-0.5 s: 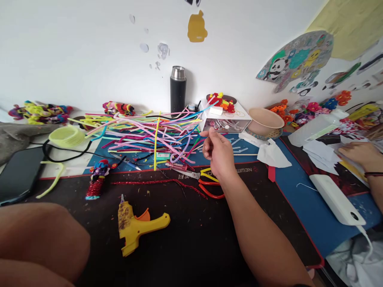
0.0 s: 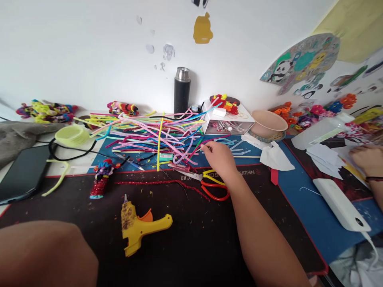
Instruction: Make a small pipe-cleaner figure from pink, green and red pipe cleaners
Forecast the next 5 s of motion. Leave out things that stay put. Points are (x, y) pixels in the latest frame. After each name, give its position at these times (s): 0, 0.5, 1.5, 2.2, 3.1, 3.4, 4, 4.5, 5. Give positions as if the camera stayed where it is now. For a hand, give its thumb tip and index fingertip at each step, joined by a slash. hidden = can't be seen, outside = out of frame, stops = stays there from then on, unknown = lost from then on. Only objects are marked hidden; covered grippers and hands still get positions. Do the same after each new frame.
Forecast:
green pipe cleaner: hidden hidden (201, 142) (201, 142) (214, 147) (216, 142) (186, 164) (169, 156) (167, 155)
right hand: (202, 145)/(203, 153) (200, 149)/(197, 148) (199, 152)/(196, 149) (200, 149)/(196, 149) (233, 123)/(215, 136) (254, 118)/(236, 130) (220, 124)/(209, 147) (194, 137)/(183, 152) (190, 141)/(180, 151)

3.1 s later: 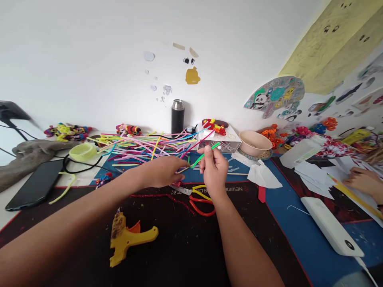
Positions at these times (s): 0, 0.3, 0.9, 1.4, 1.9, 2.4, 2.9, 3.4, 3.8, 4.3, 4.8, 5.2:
green pipe cleaner: (195, 163) (200, 159) (170, 177) (157, 169) (156, 169) (153, 190) (150, 201) (149, 203) (149, 203) (146, 223) (148, 231) (162, 225)
left hand: (183, 176)/(189, 170) (178, 170)/(179, 172) (148, 152)/(154, 158) (135, 153)/(138, 159) (140, 156)/(143, 163) (150, 163)/(150, 172) (156, 175)/(158, 179) (157, 176)/(157, 181) (158, 179)/(153, 186) (159, 190)/(149, 196) (160, 196)/(159, 201) (163, 196)/(155, 203)
right hand: (207, 144)/(197, 153) (229, 140)/(217, 149) (197, 145)/(191, 163) (178, 155)/(171, 167) (175, 158)/(169, 166) (156, 176)/(158, 194) (148, 188)/(154, 205) (146, 190)/(153, 207) (146, 192)/(152, 207) (158, 173)/(159, 179) (150, 178)/(156, 185) (152, 176)/(156, 181)

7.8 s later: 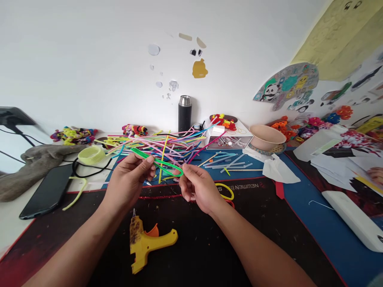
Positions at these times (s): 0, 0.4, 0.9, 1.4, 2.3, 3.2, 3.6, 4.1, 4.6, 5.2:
green pipe cleaner: (163, 165) (161, 166) (160, 165) (158, 165) (155, 162) (153, 162) (152, 163) (156, 167) (162, 179) (169, 205)
left hand: (158, 158)/(150, 164) (158, 160)/(151, 165) (156, 159)/(150, 164) (157, 161)/(150, 165) (155, 159)/(147, 161) (154, 160)/(147, 161) (152, 160)/(146, 162) (154, 159)/(149, 162) (164, 168)/(158, 173) (181, 197)/(174, 197)
right hand: (183, 163)/(181, 181) (179, 167)/(179, 182) (179, 166)/(181, 175) (177, 166)/(171, 184) (178, 169)/(172, 181) (176, 172)/(173, 183) (175, 175)/(173, 185) (176, 169)/(171, 181) (162, 186)/(165, 192) (169, 178)/(173, 177)

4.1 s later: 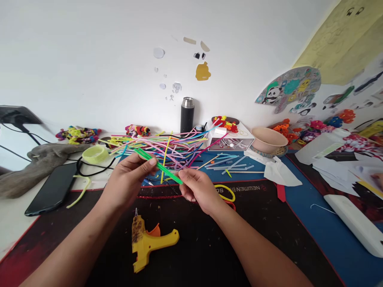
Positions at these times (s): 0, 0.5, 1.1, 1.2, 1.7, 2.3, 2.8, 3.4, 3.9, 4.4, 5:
green pipe cleaner: (160, 167) (165, 179) (172, 205) (173, 206) (174, 207) (178, 202) (177, 209) (172, 189) (170, 187) (168, 180) (171, 179)
left hand: (158, 159)/(153, 162) (168, 168)/(161, 173) (183, 197)/(176, 197) (184, 199)/(176, 198) (186, 197)/(178, 201) (173, 175)/(174, 174) (178, 183)/(173, 188) (165, 165)/(161, 169) (161, 162)/(158, 167) (161, 164)/(160, 168) (167, 165)/(163, 169)
right hand: (179, 169)/(174, 181) (165, 186)/(168, 192) (172, 178)/(176, 177) (171, 180)/(176, 179) (174, 176)/(179, 178) (171, 179)/(176, 184) (168, 187)/(173, 191) (158, 196)/(170, 205) (161, 193)/(169, 205) (168, 187)/(168, 205) (166, 186)/(167, 192)

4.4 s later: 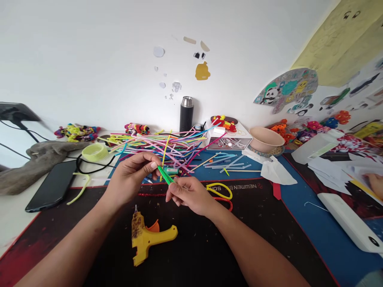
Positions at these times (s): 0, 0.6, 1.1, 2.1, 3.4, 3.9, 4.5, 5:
green pipe cleaner: (167, 178) (170, 177) (171, 179) (170, 173) (169, 168) (169, 173) (168, 169) (165, 170)
left hand: (160, 162)/(159, 166) (166, 163)/(162, 167) (166, 161)/(161, 165) (162, 161)/(160, 163) (162, 159)/(158, 159) (165, 162)/(162, 163) (165, 162)/(164, 159) (179, 178)/(177, 175)
right hand: (167, 184)/(167, 202) (165, 184)/(166, 189) (163, 188)/(166, 187) (171, 177)/(175, 191) (174, 173)/(169, 187) (171, 176)/(165, 187) (173, 173)/(172, 184) (173, 175)/(171, 183)

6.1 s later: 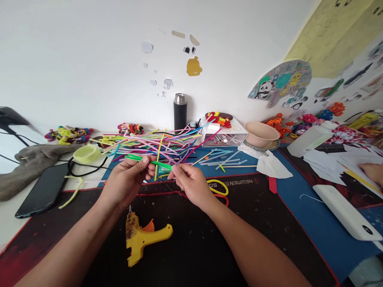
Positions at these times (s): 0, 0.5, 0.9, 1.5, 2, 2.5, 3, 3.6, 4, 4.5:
left hand: (154, 159)/(154, 161) (151, 160)/(153, 160) (146, 153)/(145, 155) (153, 158)/(151, 159) (154, 158)/(152, 159) (153, 158)/(152, 159) (153, 157)/(151, 158) (150, 159)/(150, 160) (149, 158)/(148, 163) (147, 159)/(148, 159)
right hand: (172, 164)/(170, 180) (178, 159)/(174, 174) (170, 169)/(172, 167) (170, 172)/(169, 171) (170, 173)/(168, 171) (169, 174)/(167, 172) (169, 175)/(167, 174) (168, 176)/(167, 179) (167, 177)/(168, 183) (168, 172)/(169, 180)

